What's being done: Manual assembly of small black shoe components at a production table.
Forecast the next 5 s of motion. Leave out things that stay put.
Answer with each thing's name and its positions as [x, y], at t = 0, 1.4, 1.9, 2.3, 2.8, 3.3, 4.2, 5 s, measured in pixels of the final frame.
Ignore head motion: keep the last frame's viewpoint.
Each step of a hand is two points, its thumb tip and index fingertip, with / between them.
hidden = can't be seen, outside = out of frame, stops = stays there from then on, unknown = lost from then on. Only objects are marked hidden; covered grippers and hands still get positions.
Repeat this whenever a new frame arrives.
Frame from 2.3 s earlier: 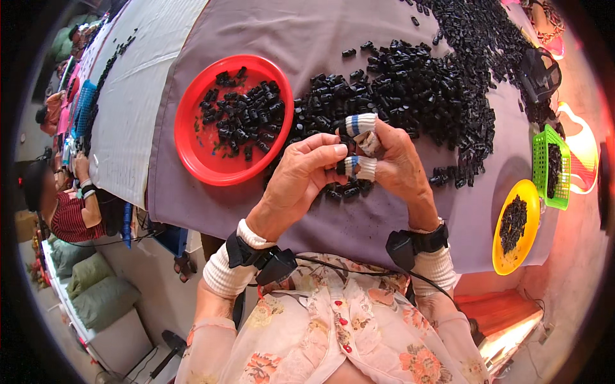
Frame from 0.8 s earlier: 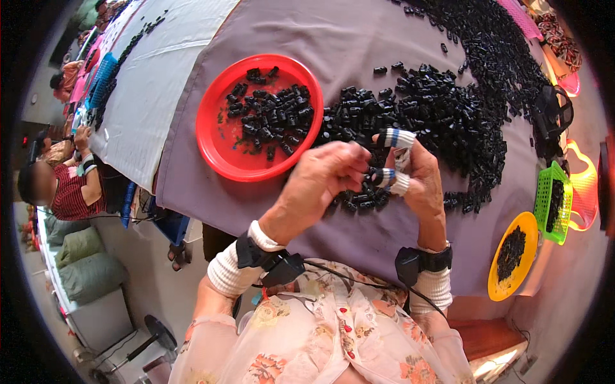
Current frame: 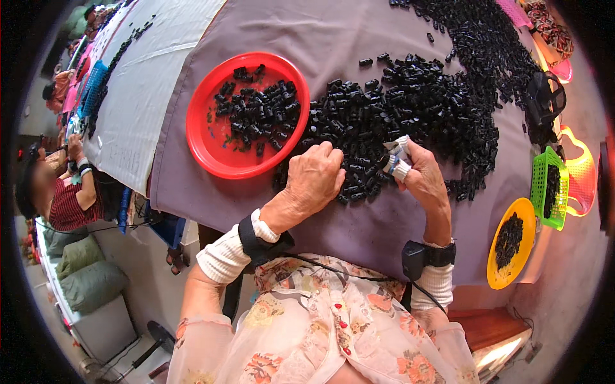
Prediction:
small black plastic shoe component: hidden [365, 149] [369, 151] [369, 152] [368, 153] [355, 148] [354, 157] [355, 156]
left hand: [343, 171]/[335, 159] [352, 141]/[362, 136] [355, 144]/[366, 136] [355, 143]/[365, 138] [363, 160]/[365, 139] [341, 141]/[355, 139] [341, 146]/[357, 143] [345, 146]/[358, 142]
right hand: [394, 164]/[384, 148] [360, 172]/[370, 138] [367, 175]/[376, 138] [367, 172]/[376, 136] [374, 158]/[371, 147] [373, 154]/[371, 148] [351, 175]/[362, 161] [349, 176]/[360, 162]

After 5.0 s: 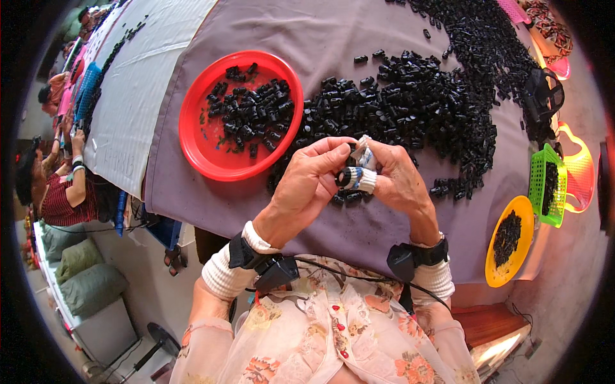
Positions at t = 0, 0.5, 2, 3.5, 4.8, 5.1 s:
small black plastic shoe component: [351, 156] [350, 159] [330, 159] [337, 182] [346, 157] [346, 155]
small metal trimming blade: [358, 153] [359, 149] [341, 154] [347, 178] [353, 152] [352, 155]
left hand: [340, 146]/[354, 142] [341, 146]/[353, 142] [314, 149]/[328, 141] [332, 179]/[339, 163] [337, 149]/[349, 141] [336, 150]/[351, 142]
right hand: [345, 177]/[356, 162] [345, 178]/[358, 161] [329, 176]/[341, 145] [341, 194]/[347, 166] [344, 176]/[361, 160] [346, 177]/[357, 162]

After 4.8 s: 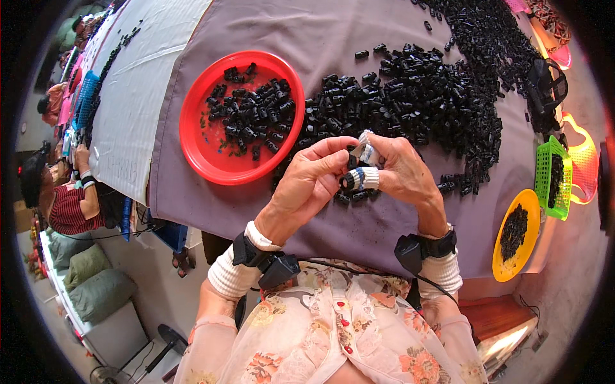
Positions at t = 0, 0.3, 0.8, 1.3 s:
left hand: [341, 150]/[354, 140] [341, 150]/[355, 141] [339, 150]/[354, 141] [276, 123]/[272, 107]
right hand: [350, 177]/[366, 160] [351, 177]/[362, 161] [351, 175]/[362, 162] [375, 150]/[378, 139]

